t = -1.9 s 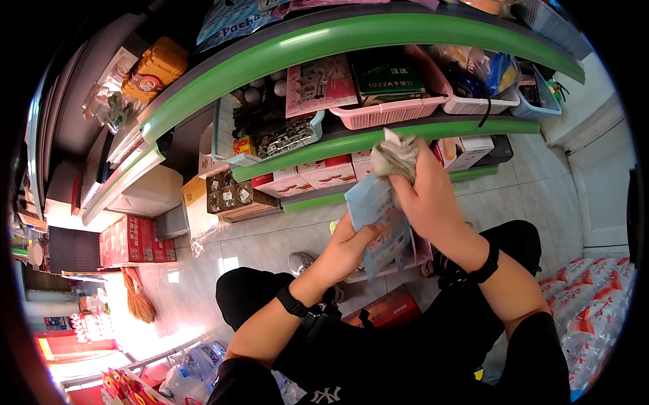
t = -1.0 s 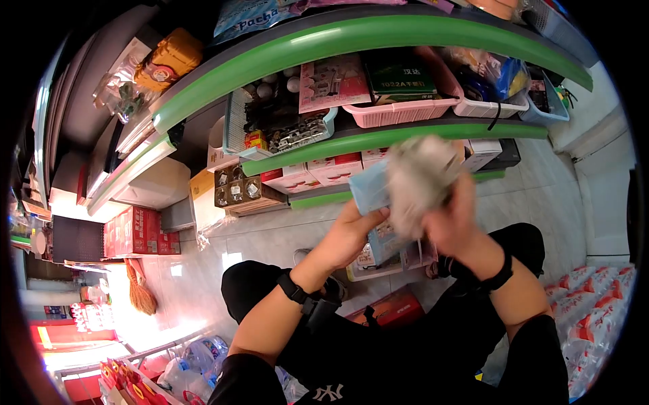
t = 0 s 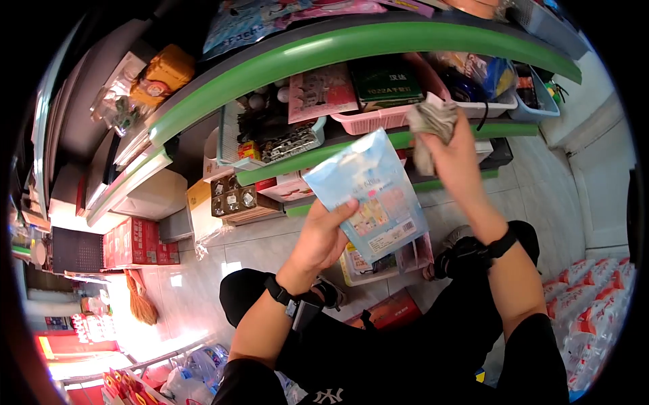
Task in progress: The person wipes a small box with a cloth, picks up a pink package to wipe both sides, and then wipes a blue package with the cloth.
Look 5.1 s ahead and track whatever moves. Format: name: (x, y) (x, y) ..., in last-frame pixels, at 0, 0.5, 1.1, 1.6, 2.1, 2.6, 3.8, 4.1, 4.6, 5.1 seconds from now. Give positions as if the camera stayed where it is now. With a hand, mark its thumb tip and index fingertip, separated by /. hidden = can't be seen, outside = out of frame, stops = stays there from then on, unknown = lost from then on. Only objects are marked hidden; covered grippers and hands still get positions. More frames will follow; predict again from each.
gray-beige cloth: (431, 126) (417, 179) (390, 253) (395, 227) (358, 143) (354, 223) (420, 215) (465, 172) (497, 177) (499, 172)
light blue sticker package: (369, 196) (310, 181) (339, 165) (325, 168) (321, 95) (332, 85) stops
left hand: (354, 200)/(359, 175) (255, 174)/(281, 156) (299, 175)/(318, 187) (265, 170)/(295, 176) (295, 167)/(315, 176) (317, 179)/(328, 190) (288, 94)/(295, 110) (384, 211)/(372, 215) (395, 250)/(385, 256) (393, 231)/(384, 225)
right hand: (424, 131)/(432, 105) (374, 225)/(355, 165) (373, 197)/(363, 203) (384, 181)/(370, 175) (360, 111)/(344, 117) (339, 178)/(331, 195) (426, 154)/(400, 178) (480, 160)/(448, 164) (511, 165)/(476, 158) (510, 154)/(481, 149)

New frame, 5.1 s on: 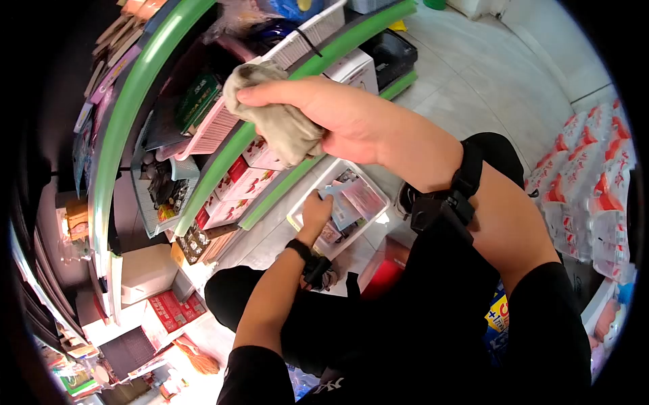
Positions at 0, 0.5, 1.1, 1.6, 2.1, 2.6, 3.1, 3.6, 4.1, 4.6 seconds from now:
gray-beige cloth: (274, 113) (229, 145) (208, 187) (209, 256) (204, 197) (216, 278) (200, 177) (210, 255) (205, 241) (216, 248)
light blue sticker package: (342, 208) (214, 196) (191, 249) (201, 228) (214, 230) (212, 212) (230, 231) (222, 203) (190, 220) (196, 219)
left hand: (327, 197)/(320, 194) (198, 238)/(191, 215) (166, 241)/(189, 207) (184, 227)/(198, 201) (195, 222)/(209, 198) (188, 217)/(220, 186) (210, 215)/(228, 192) (201, 214)/(228, 188) (172, 231)/(190, 197) (177, 229)/(195, 198)
right hand: (245, 95)/(243, 109) (206, 149)/(220, 142) (199, 194)/(198, 177) (230, 261)/(191, 242) (217, 201)/(194, 178) (234, 277)/(198, 261) (209, 186)/(194, 154) (225, 260)/(196, 239) (222, 243)/(195, 224) (231, 254)/(209, 234)

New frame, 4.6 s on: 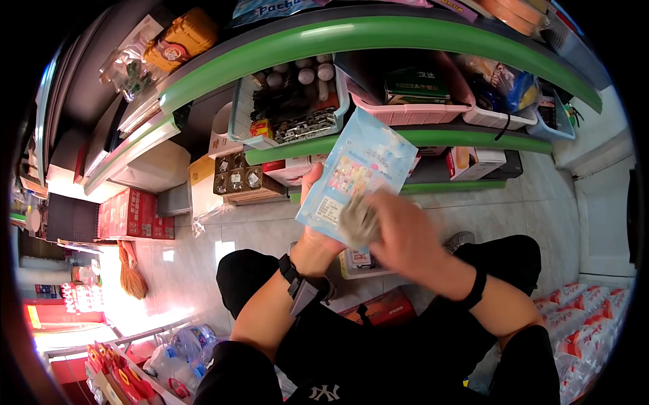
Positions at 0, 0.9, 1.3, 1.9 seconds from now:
gray-beige cloth: (359, 221) (359, 215) (431, 144) (419, 150)
light blue sticker package: (357, 177) (371, 179) (369, 180) (402, 209)
left hand: (312, 165)/(362, 155) (325, 168)/(378, 161) (330, 178)/(378, 154) (398, 205)/(399, 174)
right hand: (368, 237)/(370, 204) (370, 230)/(373, 195) (431, 151)/(444, 127) (420, 165)/(435, 138)

